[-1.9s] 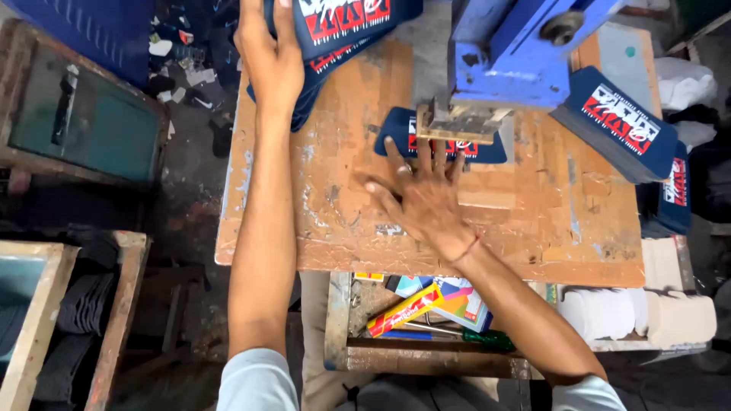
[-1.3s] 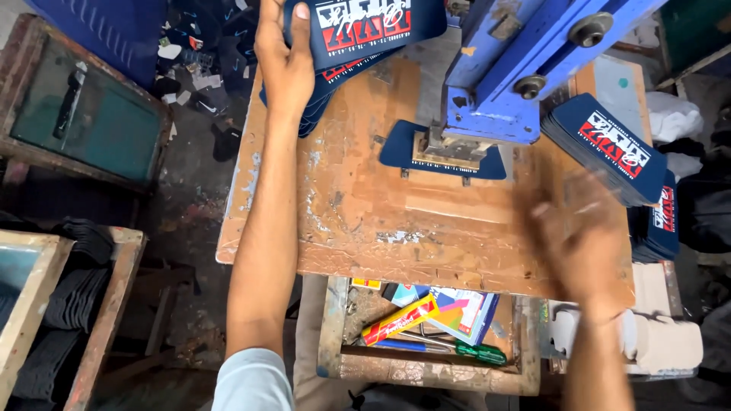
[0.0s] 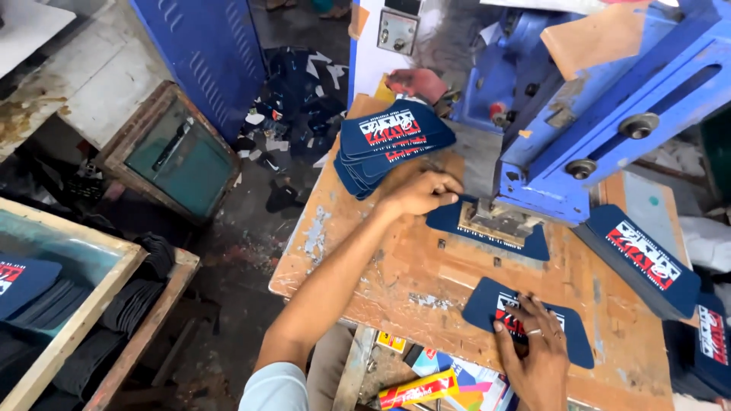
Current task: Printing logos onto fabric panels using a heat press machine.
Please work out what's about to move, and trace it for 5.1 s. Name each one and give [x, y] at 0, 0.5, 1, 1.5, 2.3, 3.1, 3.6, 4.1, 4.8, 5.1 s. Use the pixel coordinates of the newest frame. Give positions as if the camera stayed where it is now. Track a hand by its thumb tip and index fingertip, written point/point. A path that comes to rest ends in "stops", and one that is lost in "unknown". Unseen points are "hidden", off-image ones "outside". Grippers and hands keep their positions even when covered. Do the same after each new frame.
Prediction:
navy printed fabric panel: [488, 228] [441, 139] [247, 132] hidden hidden hidden hidden hidden hidden hidden
navy printed fabric panel: [528, 322] [527, 320] [517, 319] [501, 321] [480, 241] [477, 236] [477, 236] [477, 236] [467, 177] [404, 129]
navy printed fabric panel: [642, 255] [642, 255] [642, 255] [642, 255] [642, 255] [642, 255] [588, 274] [572, 310] [566, 331] [592, 309]
left hand: [456, 201]/[460, 192] [423, 132]/[431, 126] [266, 126]/[226, 144] [276, 129]/[253, 117] [431, 221]/[429, 205] [402, 179]/[377, 125] [397, 174]/[374, 122] [440, 198]/[444, 187] [437, 165]/[456, 148] [371, 117]/[375, 101]
right hand: [499, 325]/[512, 309] [498, 323]/[511, 305] [494, 318]/[505, 303] [480, 326]/[489, 309] [427, 281]/[446, 242] [457, 336]/[468, 298] [610, 309]/[609, 289] [565, 330]/[585, 316] [551, 336]/[568, 321] [529, 309]/[566, 282]

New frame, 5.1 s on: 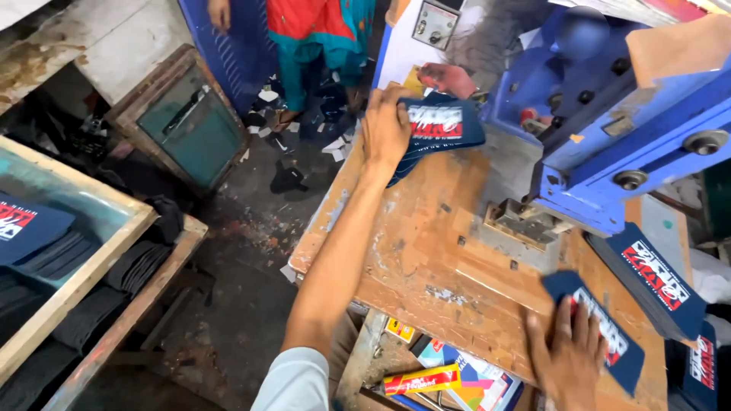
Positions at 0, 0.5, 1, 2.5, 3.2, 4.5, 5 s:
wooden screen frame with teal mesh: [180, 123] [180, 123] [180, 123] [191, 101] [259, 182] [265, 192] [265, 192]
stack of navy printed panels: [418, 146] [418, 146] [418, 146] [418, 146] [418, 146] [420, 158] [355, 160]
navy printed fabric panel: [436, 122] [415, 136] [415, 136] [415, 136] [415, 136] hidden hidden
navy printed fabric panel: [594, 329] [496, 243] [493, 243] [482, 242] stops
left hand: [400, 107]/[407, 91] [451, 222]/[451, 207] [454, 218]/[457, 203] [130, 212]/[106, 217] [190, 275]/[173, 269] [420, 161]/[418, 134] [352, 165]/[331, 122]
right hand: [530, 321]/[570, 299] [453, 279]/[470, 243] [444, 269]/[464, 240] [442, 307]/[450, 290] [439, 309]/[449, 291] [447, 310]/[455, 293] [448, 309]/[455, 292]

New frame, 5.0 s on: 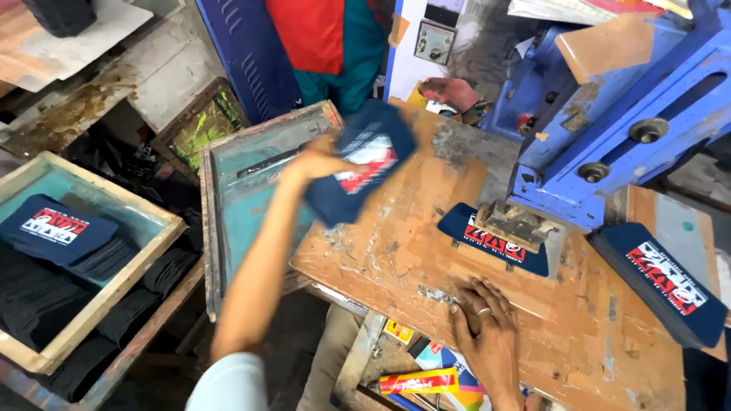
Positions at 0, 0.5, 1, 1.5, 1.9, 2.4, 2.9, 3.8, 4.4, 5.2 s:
stack of navy printed panels: [360, 166] [276, 224] [267, 232] [283, 224] [280, 221] stops
navy printed fabric panel: [493, 240] [493, 240] [493, 240] [493, 240] [493, 240] [500, 248] [497, 241] [497, 241] [495, 243] [437, 172]
navy printed fabric panel: [666, 277] [666, 277] [666, 277] [666, 277] [666, 277] [666, 277] [666, 277] [620, 324] [532, 330] [497, 244]
left hand: [362, 172]/[344, 134] [286, 237]/[241, 182] [300, 247]/[244, 211] [297, 236]/[264, 202] [298, 235]/[271, 210] [447, 214]/[453, 197] [452, 187]/[445, 179] [446, 171]/[446, 140] [460, 218]/[458, 213] [448, 229]/[453, 165]
right hand: [456, 308]/[464, 292] [454, 308]/[462, 293] [452, 310]/[461, 296] [457, 308]/[466, 294] [453, 308]/[460, 292] [437, 290]/[467, 252] [450, 315]/[468, 275] [625, 351]/[621, 329] [515, 338]/[530, 328] [433, 272]/[459, 242]

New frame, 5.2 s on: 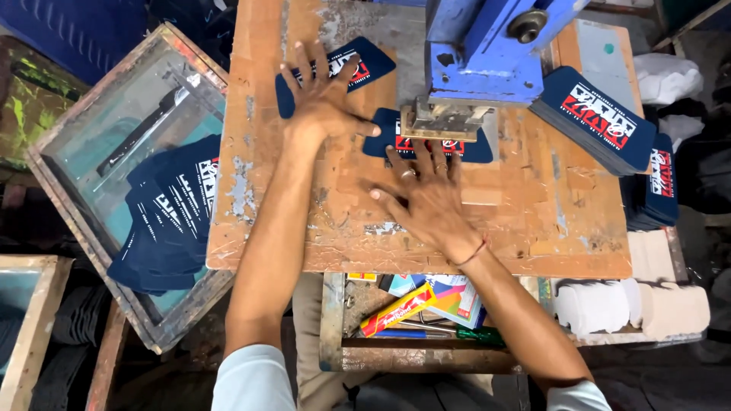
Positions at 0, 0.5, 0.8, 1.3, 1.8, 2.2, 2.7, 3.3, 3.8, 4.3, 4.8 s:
navy printed fabric panel: [336, 75] [339, 63] [304, 56] [278, 63] [278, 63] [278, 63] [278, 63] [278, 63] hidden hidden hidden
navy printed fabric panel: [428, 138] [431, 139] [431, 139] [427, 133] [431, 126] [341, 26] [329, 11] [303, 13] [284, 55] [284, 55] hidden
navy printed fabric panel: [596, 115] [596, 115] [575, 117] [494, 195] [488, 202] [442, 130] [424, 136] [424, 136] [424, 136] [436, 126] [295, 56]
navy printed fabric panel: hidden hidden hidden [598, 111] [598, 111] [598, 111] [598, 111] [609, 103] [500, 200] [498, 203] [435, 134]
left hand: [375, 137]/[353, 56] [334, 95]/[319, 57] [300, 88]/[278, 60] [383, 120]/[382, 93] [391, 107]/[394, 95] [298, 18]/[302, 8] [266, 9]/outside [247, 12]/outside [370, 108]/[371, 92] [397, 97]/[396, 85] [364, 103]/[317, 23]
right hand: [373, 195]/[389, 150] [500, 205]/[520, 164] [570, 150]/[585, 120] [469, 214]/[486, 187] [423, 254]/[447, 206] [386, 184]/[402, 132] [393, 236]/[405, 185] [568, 136]/[627, 93] [467, 219]/[486, 191] [428, 253]/[453, 204] [376, 185]/[396, 140]

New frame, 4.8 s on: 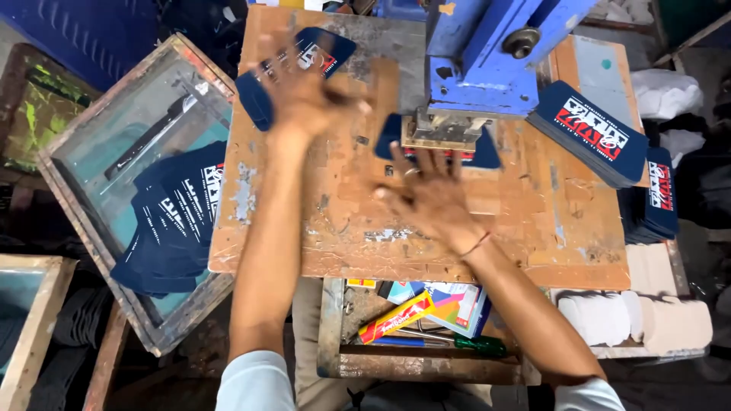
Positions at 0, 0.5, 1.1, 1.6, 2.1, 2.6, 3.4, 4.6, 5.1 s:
navy printed fabric panel: [437, 143] [430, 153] [430, 153] [430, 153] [437, 142] [342, 73] [291, 78] stops
navy printed fabric panel: [591, 128] [591, 128] [581, 129] [483, 220] [477, 214] [482, 161] [429, 149] [424, 142] [424, 142]
navy printed fabric panel: hidden hidden hidden [596, 137] [596, 137] [596, 137] [596, 137] hidden [467, 185]
left hand: [368, 112]/[324, 35] [361, 114]/[324, 53] [324, 97]/[302, 71] [354, 86]/[338, 47] [391, 127]/[393, 112] [309, 79]/[314, 63] [364, 117]/[329, 56] [325, 93]/[298, 65] [382, 130]/[380, 115]
right hand: [378, 192]/[399, 148] [406, 238]/[414, 194] [568, 158]/[617, 121] [471, 240]/[485, 212] [435, 255]/[458, 211] [425, 202]/[441, 162] [398, 219]/[401, 177] unknown

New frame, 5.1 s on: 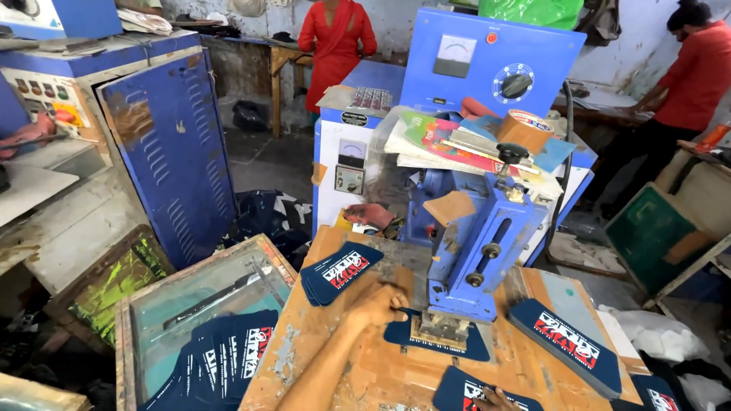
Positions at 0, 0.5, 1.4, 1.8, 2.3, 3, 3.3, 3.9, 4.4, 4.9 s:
navy printed fabric panel: [437, 335] [441, 328] [326, 237] [352, 259] [352, 259] [352, 259] [352, 259] [352, 259] [352, 259] hidden
navy printed fabric panel: [485, 396] [487, 395] [504, 359] [444, 333] [442, 339] [438, 335] [438, 335] [438, 332] [448, 328] [356, 241]
navy printed fabric panel: [567, 339] [567, 339] [567, 339] [567, 339] [567, 339] [567, 339] [557, 337] [484, 403] [514, 409] [442, 335]
left hand: [404, 319]/[404, 306] [413, 308]/[419, 302] [294, 238]/[297, 226] [399, 327]/[386, 266] [390, 308]/[371, 262] [355, 279]/[344, 264] [360, 286]/[350, 265] [408, 311]/[408, 295] [422, 301]/[426, 293] [339, 235]/[339, 229]
right hand: [484, 399]/[478, 383] [484, 397]/[474, 387] [454, 410]/[476, 363] [402, 386]/[418, 341] [402, 398]/[416, 355] outside/[483, 402] [576, 378]/[584, 354] outside/[504, 403] outside/[480, 397] [393, 380]/[409, 338]

